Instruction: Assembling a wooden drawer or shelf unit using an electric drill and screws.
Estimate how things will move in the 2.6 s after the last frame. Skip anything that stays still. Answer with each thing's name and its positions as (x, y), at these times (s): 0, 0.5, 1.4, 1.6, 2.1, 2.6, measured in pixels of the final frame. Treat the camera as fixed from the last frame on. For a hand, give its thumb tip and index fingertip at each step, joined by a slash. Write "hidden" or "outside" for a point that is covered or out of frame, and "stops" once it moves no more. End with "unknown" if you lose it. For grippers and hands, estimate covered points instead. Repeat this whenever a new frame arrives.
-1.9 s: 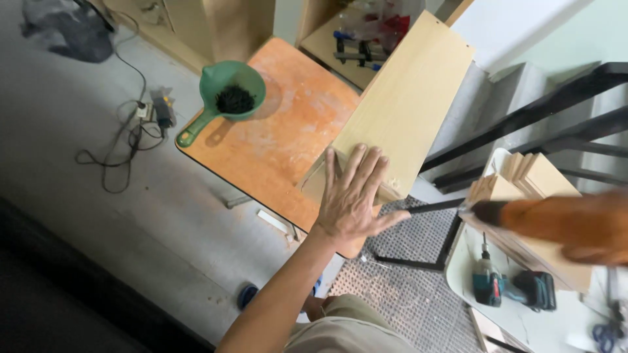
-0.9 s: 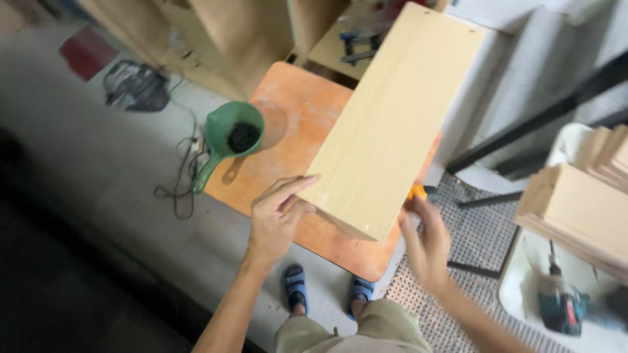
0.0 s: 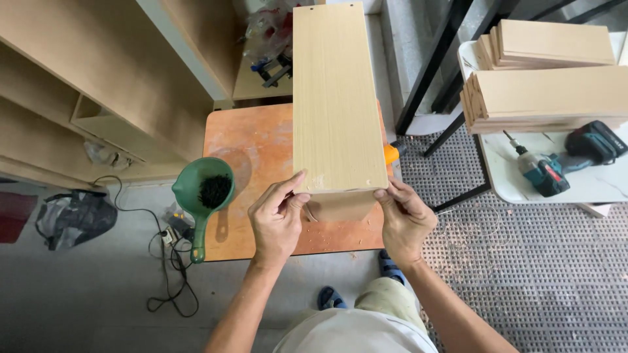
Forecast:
light wooden drawer frame: (336, 103) (333, 105) (332, 90) (326, 91) (321, 88) (313, 86)
orange cordless drill: (391, 154) (391, 154) (391, 154) (372, 162) (391, 162) (553, 88)
left hand: (308, 192)/(301, 172) (328, 201)/(314, 172) (352, 182)/(349, 161) (346, 185)/(341, 162) (346, 187)/(335, 153) (348, 178)/(338, 144)
right hand: (379, 192)/(383, 183) (378, 188)/(382, 180) (389, 181)/(386, 171) (373, 168)/(363, 157) (392, 170)/(389, 145) (580, 131)/(563, 116)

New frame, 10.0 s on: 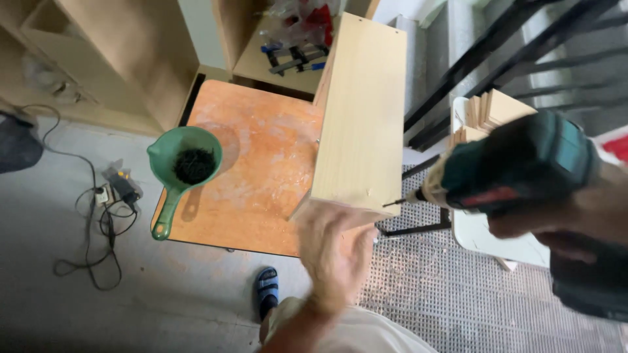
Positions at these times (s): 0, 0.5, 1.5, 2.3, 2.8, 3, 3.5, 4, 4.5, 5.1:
light wooden drawer frame: (363, 118) (360, 117) (363, 113) (363, 106) (362, 105) (359, 105) (373, 108) (383, 109) (344, 121) (361, 117)
teal cordless impact driver: (515, 172) (496, 146) (490, 158) hidden hidden hidden (500, 238) (489, 235) (495, 225) (495, 225)
left hand: (375, 228)/(358, 212) (372, 214)/(362, 182) (376, 212)/(360, 178) (375, 207)/(360, 174) (377, 205)/(363, 173) (376, 208)/(360, 177) (378, 212)/(386, 198) (349, 214)/(362, 203) (290, 211)/(278, 201) (329, 211)/(313, 191)
right hand: (485, 225)/(481, 179) (481, 213)/(497, 202) (493, 217)/(478, 186) unknown

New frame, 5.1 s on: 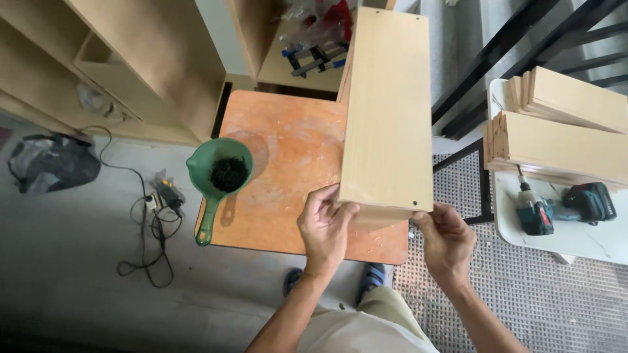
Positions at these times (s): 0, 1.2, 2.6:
light wooden drawer frame: (388, 110) (406, 113) (376, 111)
left hand: (357, 206)/(340, 187) (366, 202)/(357, 170) (357, 194)/(354, 178)
right hand: (418, 216)/(419, 204) (410, 175)/(399, 166) (472, 196)/(471, 172)

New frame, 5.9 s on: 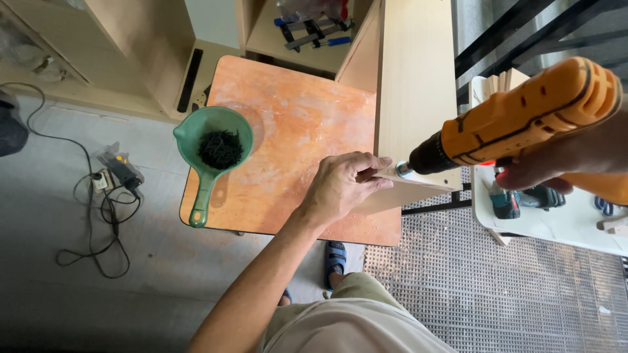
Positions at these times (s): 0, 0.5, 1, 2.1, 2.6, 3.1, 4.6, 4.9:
light wooden drawer frame: (417, 88) (409, 85) (408, 92) (399, 93) (404, 95) stops
orange cordless drill: hidden hidden (505, 140) hidden hidden (505, 131) (523, 180) (422, 186)
left hand: (389, 184)/(378, 173) (384, 180)/(376, 168) (389, 203)/(394, 145) (393, 193)/(388, 161) (390, 198)/(390, 154) (390, 192)/(386, 156) (371, 214)/(377, 195) (360, 227)/(342, 185)

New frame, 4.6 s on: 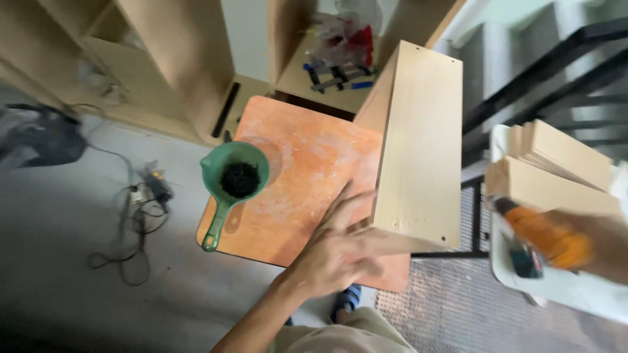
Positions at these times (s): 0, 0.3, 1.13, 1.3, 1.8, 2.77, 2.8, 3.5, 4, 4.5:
orange cordless drill: (545, 235) (437, 231) (447, 164) (447, 164) (447, 164) hidden hidden hidden hidden hidden
teal cordless impact driver: (525, 260) (525, 260) (525, 260) (544, 245) (530, 279) (618, 284) (620, 286) (623, 253) (557, 190) (539, 186)
black screw: hidden hidden hidden hidden hidden (440, 221) (439, 223) (437, 220) (414, 199) (414, 205)
left hand: (375, 262)/(381, 243) (363, 274)/(347, 231) (221, 185)/(215, 183) (245, 201)/(241, 199) (255, 177)/(254, 172) (437, 230)/(448, 222) (438, 230)/(448, 225) (430, 225)/(436, 217) (407, 205)/(413, 198) (403, 214)/(411, 205)
right hand: (525, 248)/(522, 230) (424, 225)/(415, 215) (466, 211)/(445, 192) (529, 245)/(527, 225) (537, 283)/(521, 249) (562, 302)/(544, 287) (564, 302)/(546, 290) (554, 287)/(547, 246) (508, 237)/(532, 251) (502, 233)/(534, 247)

